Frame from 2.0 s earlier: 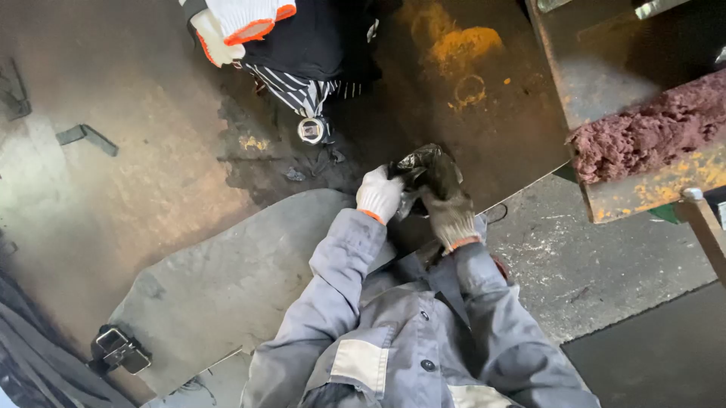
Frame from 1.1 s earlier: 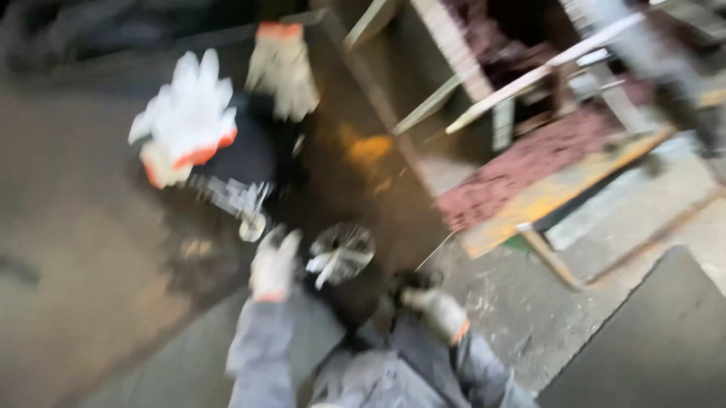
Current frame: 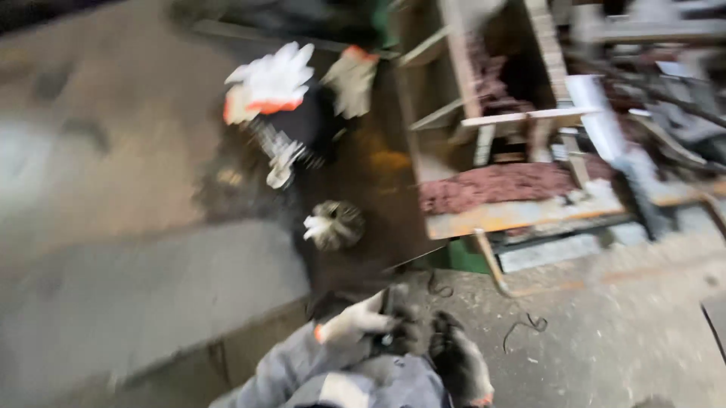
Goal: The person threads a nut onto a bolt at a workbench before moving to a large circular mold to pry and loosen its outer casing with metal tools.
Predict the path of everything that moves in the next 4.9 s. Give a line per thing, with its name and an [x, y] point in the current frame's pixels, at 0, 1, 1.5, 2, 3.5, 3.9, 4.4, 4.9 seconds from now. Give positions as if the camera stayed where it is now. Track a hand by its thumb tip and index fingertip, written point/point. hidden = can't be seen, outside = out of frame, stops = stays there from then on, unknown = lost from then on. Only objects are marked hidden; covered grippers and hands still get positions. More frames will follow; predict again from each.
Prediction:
large knife with black handle: [613, 153] [613, 153] [613, 153] [613, 153] [613, 153] [584, 95] [590, 53] [553, 69]
smooth black bolts: [395, 311] [607, 359] [621, 242] [589, 186] [618, 169] [623, 180] [625, 181] [614, 175]
left hand: [395, 324]/[407, 297] [600, 387]/[606, 346] [635, 256]/[623, 225] [605, 192]/[576, 178] [612, 172]/[608, 161] [623, 181]/[605, 172] [628, 182]/[606, 169] [618, 178]/[598, 168]
right hand: [454, 329]/[443, 312] [517, 349]/[506, 343] [574, 326]/[564, 319] [653, 242]/[643, 234] [620, 147]/[598, 112] [563, 172]/[553, 114] [600, 102]/[589, 71] [545, 94]/[531, 73]

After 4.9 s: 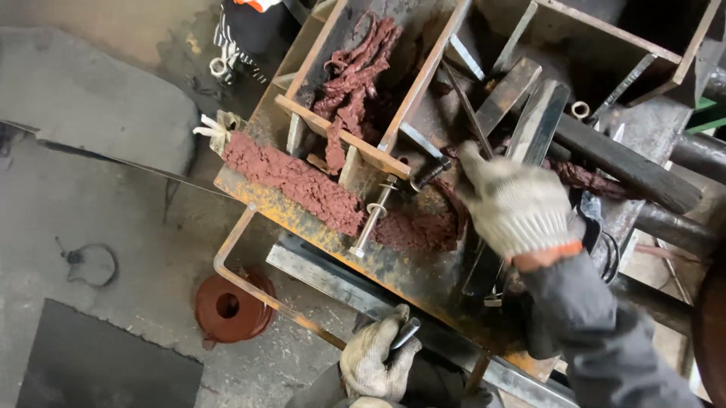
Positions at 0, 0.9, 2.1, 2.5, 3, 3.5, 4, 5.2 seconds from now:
smooth black bolts: [405, 334] hidden [431, 297] stops
black threaded bolt: [431, 173] [414, 178] [451, 319] [439, 335] [440, 340] [442, 342] [436, 347] [447, 353]
silver washer: [414, 185] [404, 182] [433, 330] [426, 342] [420, 357] [414, 352] hidden [415, 363]
dark hex nut: hidden hidden [494, 339] [480, 361] hidden hidden hidden hidden
left hand: [416, 343]/[400, 310] [414, 280]/[415, 252] [423, 344]/[426, 305] [408, 345]/[414, 322] [409, 353]/[420, 327] [409, 363]/[422, 329] [408, 350]/[426, 331] [406, 337]/[414, 332]
right hand: [466, 195]/[476, 159] [431, 188]/[435, 163] [488, 363]/[466, 313] [462, 379]/[459, 331] [469, 365]/[458, 333] [462, 372]/[464, 334] [454, 381]/[459, 341] [450, 380]/[464, 336]

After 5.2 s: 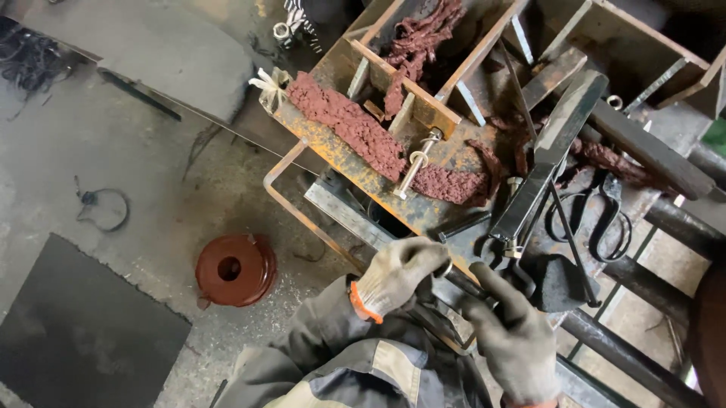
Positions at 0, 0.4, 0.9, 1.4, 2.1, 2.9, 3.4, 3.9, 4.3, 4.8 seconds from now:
black threaded bolt: [465, 284] [525, 285] [547, 326] [421, 275] [416, 252] [449, 298] [464, 298] [478, 293] [466, 286] [468, 286]
silver washer: [444, 270] [417, 162] [455, 159] stops
dark hex nut: hidden hidden hidden hidden hidden [425, 291] [453, 302] [483, 313] [481, 343] [478, 347]
left hand: [439, 247]/[442, 254] [419, 163]/[409, 171] [445, 129]/[437, 112] [424, 253]/[436, 256] [407, 255]/[421, 250] [429, 290]/[443, 288] [442, 301]/[458, 290] [429, 292]/[445, 279] [427, 280]/[444, 277] [427, 284]/[445, 276]
right hand: [467, 304]/[481, 273] [514, 309]/[539, 281] [522, 323]/[544, 298] [487, 293]/[499, 258] [470, 275]/[452, 270] [463, 314]/[459, 304] [483, 305]/[465, 306] [502, 305]/[456, 300] [493, 302]/[449, 318] [503, 290]/[454, 334]

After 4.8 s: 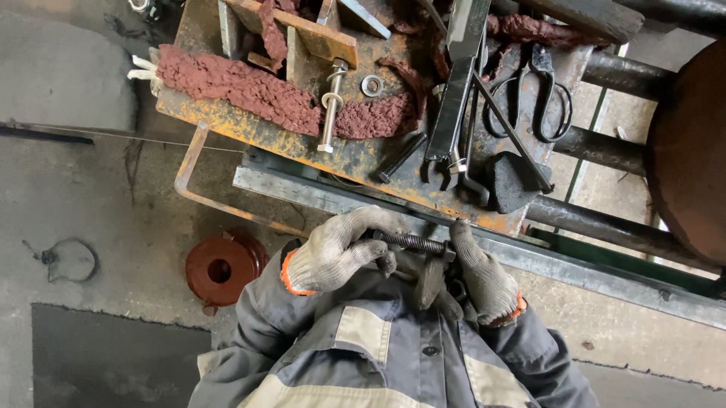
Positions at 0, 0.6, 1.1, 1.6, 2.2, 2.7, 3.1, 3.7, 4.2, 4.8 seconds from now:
smooth black bolts: [402, 158] [402, 158] [402, 158] [402, 158] [402, 158] [402, 158] [402, 158] [391, 165] [375, 236] [562, 405]
black threaded bolt: [411, 243] [399, 254] [362, 239] outside [372, 50] stops
silver washer: [371, 85] [371, 85] [371, 85] [371, 85] [371, 85] hidden hidden hidden hidden [556, 373]
left hand: [381, 244]/[398, 229] [378, 244]/[394, 228] [364, 222]/[376, 204] outside [392, 69]/[398, 62] [307, 97]/[308, 95] [356, 79]/[355, 79] [324, 181]/[337, 180] [316, 188]/[325, 180] [517, 349]/[539, 340]
right hand: [465, 221]/[428, 282] [442, 255]/[431, 228] [481, 223]/[421, 265] [538, 203]/[455, 194] [553, 263]/[515, 240] [468, 253]/[448, 242] [472, 274]/[458, 260] [387, 206]/[371, 159] [359, 280]/[364, 249] outside

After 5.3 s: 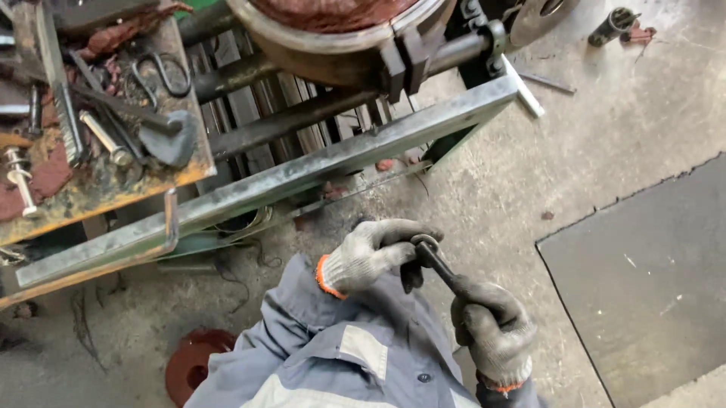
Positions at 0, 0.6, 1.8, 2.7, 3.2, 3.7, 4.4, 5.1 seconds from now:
smooth black bolts: [440, 267] [536, 172] outside outside outside outside [367, 10] outside
silver washer: [424, 241] [552, 182] outside outside hidden hidden hidden [347, 79]
large circular mold with red filling: [338, 23] [338, 23] [338, 23] [338, 23] [338, 23] [281, 9] outside outside
left hand: [412, 250]/[435, 237] [537, 156]/[573, 130] outside outside outside outside outside [352, 44]/[340, 58]
right hand: [476, 310]/[466, 288] [547, 191]/[565, 155] outside outside outside outside outside outside

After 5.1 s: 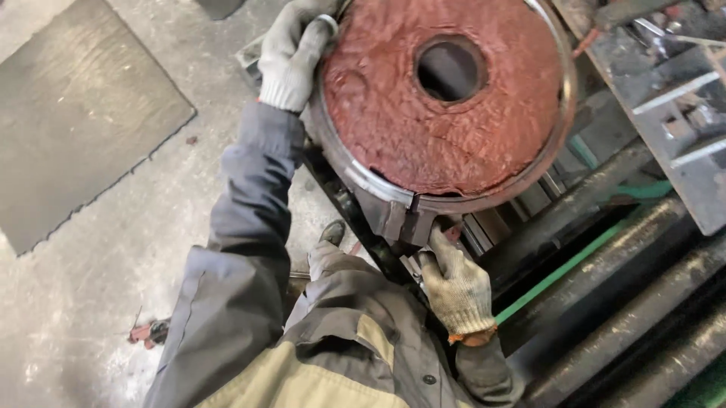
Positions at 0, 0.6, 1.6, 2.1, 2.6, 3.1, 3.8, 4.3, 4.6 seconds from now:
smooth black bolts: [353, 208] [360, 270] [352, 251] [325, 197] [326, 191] [320, 189] [342, 211] [337, 235] [342, 236]
silver washer: [327, 23] [333, 263] [314, 215] [306, 197] hidden hidden hidden hidden hidden
dark hex nut: hidden hidden hidden [418, 267] [436, 270] [423, 256] [402, 239] [386, 253] [390, 254]
large circular mold with red filling: [442, 91] [422, 115] stops
left hand: [320, 25]/[326, 13] [318, 260]/[332, 262] [339, 252]/[343, 235] [303, 200]/[305, 189] [312, 190]/[317, 180] [306, 192]/[315, 165] [323, 221]/[326, 195] [317, 237]/[324, 231] [319, 238]/[323, 229]
right hand: [427, 258]/[430, 254] [373, 289]/[383, 250] [372, 269]/[374, 245] [416, 271]/[430, 243] [429, 270]/[443, 247] [418, 263]/[430, 235] [400, 246]/[420, 213] [376, 259]/[419, 231] [378, 259]/[423, 232]

